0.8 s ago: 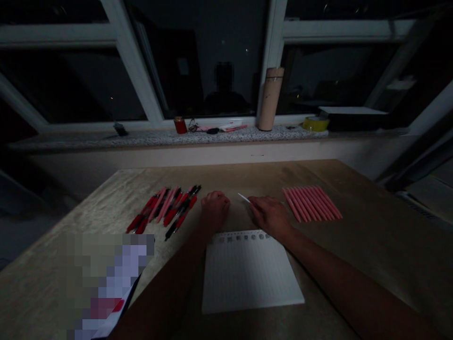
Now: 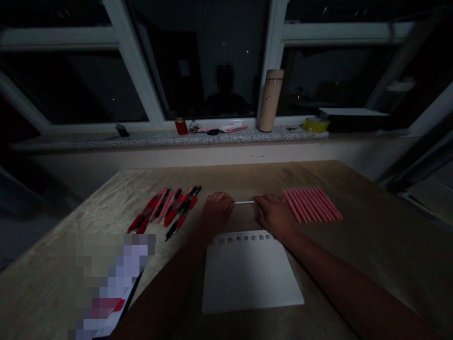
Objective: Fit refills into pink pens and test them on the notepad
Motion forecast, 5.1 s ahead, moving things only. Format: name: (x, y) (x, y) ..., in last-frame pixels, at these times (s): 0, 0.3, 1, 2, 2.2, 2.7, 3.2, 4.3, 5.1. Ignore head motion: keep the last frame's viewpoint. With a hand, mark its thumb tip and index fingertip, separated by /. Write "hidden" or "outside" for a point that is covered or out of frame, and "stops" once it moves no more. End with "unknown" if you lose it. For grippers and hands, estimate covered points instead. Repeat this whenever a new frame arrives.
left hand: (235, 204)/(234, 205) (232, 207)/(232, 207) (234, 213)/(235, 209) (236, 216)/(235, 216) (235, 216)/(234, 215) (234, 216)/(234, 215) (228, 209)/(230, 208) (224, 204)/(223, 204) (225, 203)/(224, 201)
right hand: (260, 207)/(254, 201) (265, 202)/(259, 193) (255, 212)/(248, 210) (247, 215)/(245, 214) (247, 214)/(246, 213) (259, 214)/(253, 210) (252, 211)/(246, 210) (256, 208)/(253, 206) (256, 202)/(254, 201)

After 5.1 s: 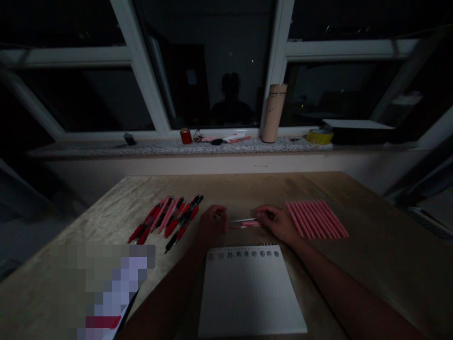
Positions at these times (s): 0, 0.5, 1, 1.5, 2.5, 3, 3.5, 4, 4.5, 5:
left hand: (227, 214)/(226, 212) (208, 204)/(211, 201) (212, 204)/(214, 201) (231, 226)/(231, 225) (231, 229)/(229, 228) (231, 230)/(229, 229) unknown
right hand: (258, 215)/(256, 213) (290, 197)/(279, 197) (288, 197)/(280, 197) (252, 224)/(251, 226) (250, 230)/(246, 228) stops

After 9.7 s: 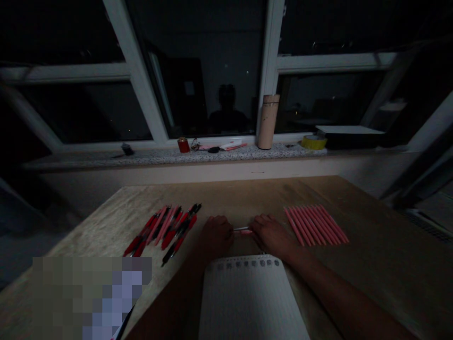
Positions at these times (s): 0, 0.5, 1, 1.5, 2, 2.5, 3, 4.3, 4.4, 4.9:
white pen refill: (241, 229) (241, 229) (241, 229) (242, 228) (242, 228) (243, 228) (243, 228) (238, 214) stops
pink pen front section: (246, 232) (245, 232) (244, 233) (244, 229) (252, 218) (257, 214) (259, 213) (255, 221) (253, 221) (251, 221)
left hand: (232, 234)/(230, 235) (237, 234)/(236, 235) (235, 234)/(237, 234) (235, 233)/(237, 233) (229, 225)/(232, 226) (231, 232)/(232, 230) (231, 228)/(232, 227) (224, 213)/(223, 213) (226, 214)/(226, 215) (233, 219)/(230, 212)
right hand: (251, 234)/(253, 234) (250, 234)/(251, 234) (249, 235)/(249, 234) (249, 235)/(247, 233) (252, 220)/(253, 219) (257, 216)/(255, 212) (258, 216)/(256, 212) (257, 223)/(249, 218) (255, 225)/(246, 219) (257, 228)/(243, 219)

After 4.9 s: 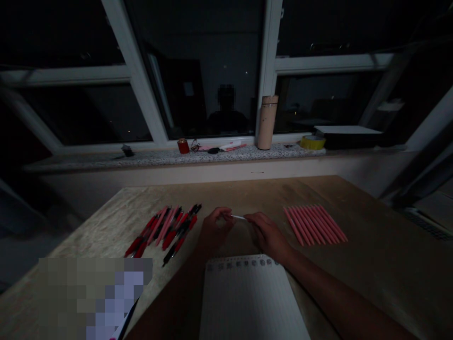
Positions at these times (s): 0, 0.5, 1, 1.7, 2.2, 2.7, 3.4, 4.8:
white pen refill: (239, 217) (241, 215) (243, 216) (244, 217) (242, 218) (242, 220) (246, 210) hidden
left hand: (233, 219)/(230, 213) (229, 226)/(230, 227) (232, 219)/(231, 221) (231, 219)/(230, 221) (233, 221)/(232, 223) (235, 222)/(235, 224) (229, 227)/(226, 224) (234, 215)/(233, 214)
right hand: (257, 228)/(243, 220) (259, 228)/(245, 218) (264, 233)/(249, 219) (265, 233)/(250, 219) (264, 233)/(249, 219) (264, 233)/(248, 222) (257, 222)/(250, 212) (254, 227)/(244, 220)

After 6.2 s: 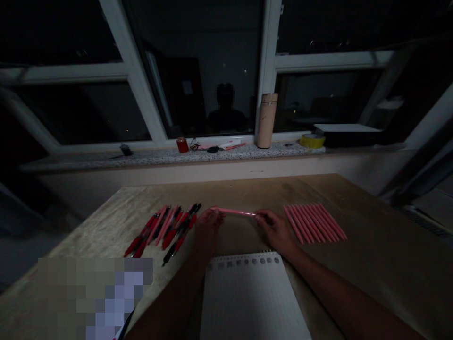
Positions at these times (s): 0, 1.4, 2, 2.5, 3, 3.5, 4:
pink pen rear barrel: (225, 211) (227, 211) (228, 211) (230, 212) (233, 213) stops
left hand: (219, 211)/(218, 210) (222, 212)/(221, 211) (223, 212)/(221, 211) (224, 214)/(223, 211) (225, 213)/(227, 214) (225, 213)/(227, 214) (231, 216)/(230, 212)
right hand: (259, 218)/(255, 216) (261, 215)/(261, 230) (263, 213)/(262, 231) (264, 212)/(265, 228) (266, 211)/(267, 227) (263, 212)/(260, 221) (265, 210)/(266, 228)

